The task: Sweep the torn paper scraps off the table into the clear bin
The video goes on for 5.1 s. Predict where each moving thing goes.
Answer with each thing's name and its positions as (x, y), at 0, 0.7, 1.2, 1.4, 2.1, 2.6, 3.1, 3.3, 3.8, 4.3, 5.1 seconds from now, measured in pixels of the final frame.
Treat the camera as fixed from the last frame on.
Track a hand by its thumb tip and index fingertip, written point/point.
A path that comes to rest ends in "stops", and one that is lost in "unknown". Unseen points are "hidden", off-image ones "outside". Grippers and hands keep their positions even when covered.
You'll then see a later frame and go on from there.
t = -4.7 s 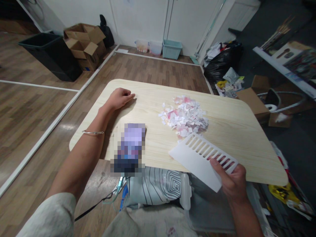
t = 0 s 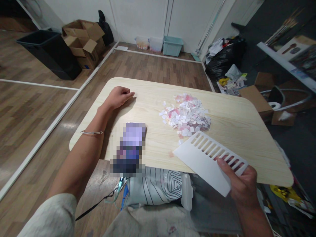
white slotted plastic scraper: (211, 161) (208, 164) (211, 165) (213, 163) (201, 158) (191, 172) (189, 183) (202, 179) (206, 159) (197, 164) (191, 170)
right hand: (214, 156)/(215, 159) (212, 159)/(212, 162) (215, 161)/(216, 165) (215, 160)/(217, 164) (205, 156)/(206, 160) (193, 172)/(187, 177) (194, 184)/(189, 190) (204, 177)/(200, 180) (208, 159)/(209, 162) (201, 161)/(201, 165) (196, 167)/(194, 170)

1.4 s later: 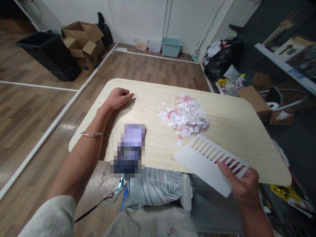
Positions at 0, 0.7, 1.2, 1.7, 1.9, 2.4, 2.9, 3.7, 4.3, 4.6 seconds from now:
white slotted plastic scraper: (212, 163) (201, 158) (191, 172) (189, 183) (201, 179) (205, 159) (196, 164) (191, 170) (200, 175) (242, 168)
right hand: (214, 160)/(216, 164) (205, 156)/(205, 160) (192, 172)/(187, 177) (193, 184)/(189, 189) (203, 177)/(199, 180) (207, 159)/(208, 162) (201, 161)/(201, 165) (195, 167)/(194, 170) (207, 173)/(207, 172) (240, 177)/(247, 171)

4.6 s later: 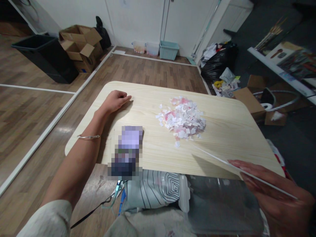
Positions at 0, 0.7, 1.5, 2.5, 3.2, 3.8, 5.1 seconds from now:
white slotted plastic scraper: (237, 169) (224, 171) (231, 179) (223, 181) (236, 177) (227, 170) (223, 177)
right hand: (235, 177)/(241, 171) (231, 176)/(228, 175) (240, 180)/(237, 180) (228, 182)/(226, 184) (235, 174)/(232, 174) (230, 170)/(226, 172) (227, 176)/(228, 178)

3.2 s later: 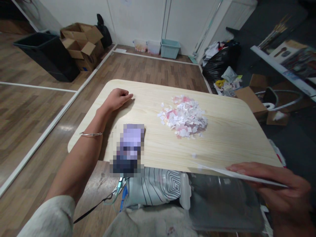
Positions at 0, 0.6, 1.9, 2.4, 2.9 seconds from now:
white slotted plastic scraper: (237, 175) (228, 168) (225, 175) (220, 169) (222, 158)
right hand: (236, 172)/(233, 172) (231, 168)/(227, 170) (228, 174)/(229, 175) (222, 168)/(222, 171) (225, 157)/(225, 161)

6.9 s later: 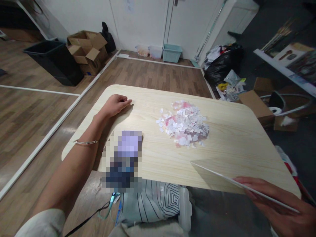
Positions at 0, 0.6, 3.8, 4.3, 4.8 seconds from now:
white slotted plastic scraper: hidden (229, 185) (238, 139) (243, 152) (227, 156)

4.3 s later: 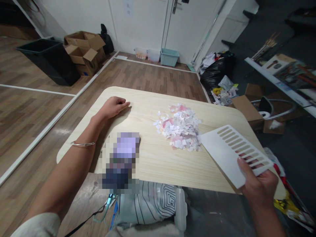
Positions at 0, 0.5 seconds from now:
white slotted plastic scraper: (235, 153) (220, 158)
right hand: (233, 154)/(238, 156) (222, 158)/(226, 158)

